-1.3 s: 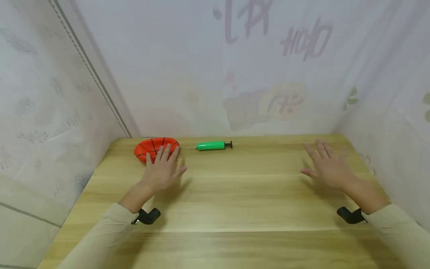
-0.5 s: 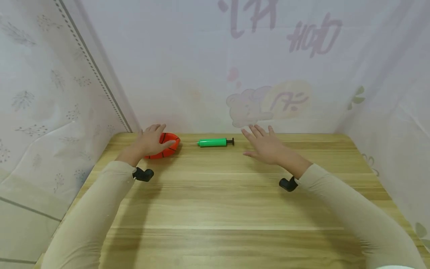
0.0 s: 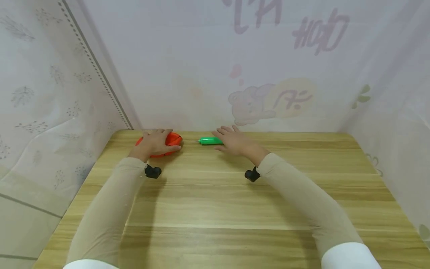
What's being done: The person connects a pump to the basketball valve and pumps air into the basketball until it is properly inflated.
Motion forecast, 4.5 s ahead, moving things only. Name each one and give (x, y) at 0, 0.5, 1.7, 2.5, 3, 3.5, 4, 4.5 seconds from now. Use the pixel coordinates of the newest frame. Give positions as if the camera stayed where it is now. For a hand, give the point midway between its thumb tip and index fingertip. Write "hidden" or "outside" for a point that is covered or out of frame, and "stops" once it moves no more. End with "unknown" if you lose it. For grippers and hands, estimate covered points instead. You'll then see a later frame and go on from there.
small orange basketball: (160, 143) (159, 144) (164, 147) (187, 156) (191, 160) (192, 161) (193, 163) (196, 164)
green hand pump with black plunger: (215, 140) (214, 141) (224, 146) (248, 163) (246, 169) stops
left hand: (169, 138) (168, 146) (169, 150) (195, 159) (199, 163) (200, 164) (200, 165) (203, 169)
right hand: (208, 140) (203, 142) (213, 148) (239, 165) (236, 170) (234, 170) stops

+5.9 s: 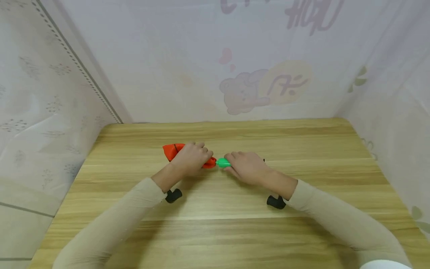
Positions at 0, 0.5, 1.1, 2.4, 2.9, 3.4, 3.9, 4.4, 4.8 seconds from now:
small orange basketball: (189, 156) (181, 150) (179, 146) (181, 145) (183, 146) (182, 147) stops
green hand pump with black plunger: (235, 163) (229, 158) (223, 156) (223, 161) (224, 161) (223, 162) (220, 162) stops
left hand: (201, 161) (192, 153) (191, 150) (228, 164) (230, 167) (229, 169) (226, 169) stops
right hand: (221, 165) (234, 156) (239, 171) (236, 177) (236, 178) (247, 184) (261, 192) (261, 194) (255, 190)

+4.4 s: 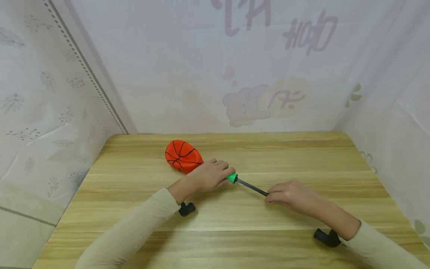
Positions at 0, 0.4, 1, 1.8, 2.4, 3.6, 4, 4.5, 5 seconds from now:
right hand: (263, 203) (257, 200) (240, 190) (254, 195) (266, 202) (243, 188) (242, 190) (261, 200) (267, 202)

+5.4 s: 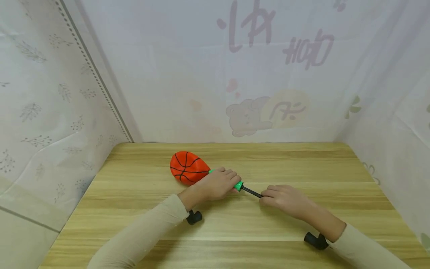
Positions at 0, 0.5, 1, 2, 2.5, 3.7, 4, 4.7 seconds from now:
right hand: (258, 204) (245, 196) (255, 202) (258, 203) (244, 195) (272, 208) (266, 204) (245, 196)

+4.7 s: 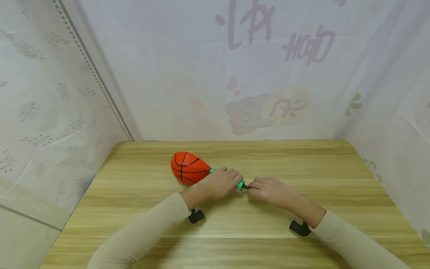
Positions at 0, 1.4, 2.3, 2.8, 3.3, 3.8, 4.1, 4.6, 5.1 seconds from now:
right hand: (246, 194) (263, 200) (249, 194) (267, 204) (265, 202) (248, 193) (244, 192) (261, 201) (272, 206)

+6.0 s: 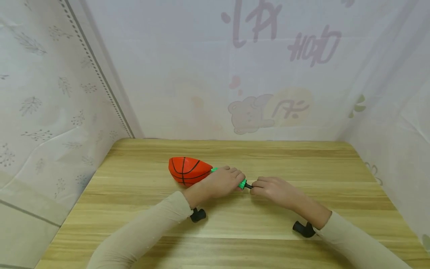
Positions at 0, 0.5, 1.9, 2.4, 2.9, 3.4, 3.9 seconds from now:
right hand: (250, 195) (257, 200) (247, 193) (259, 201) (272, 207) (257, 197) (247, 195)

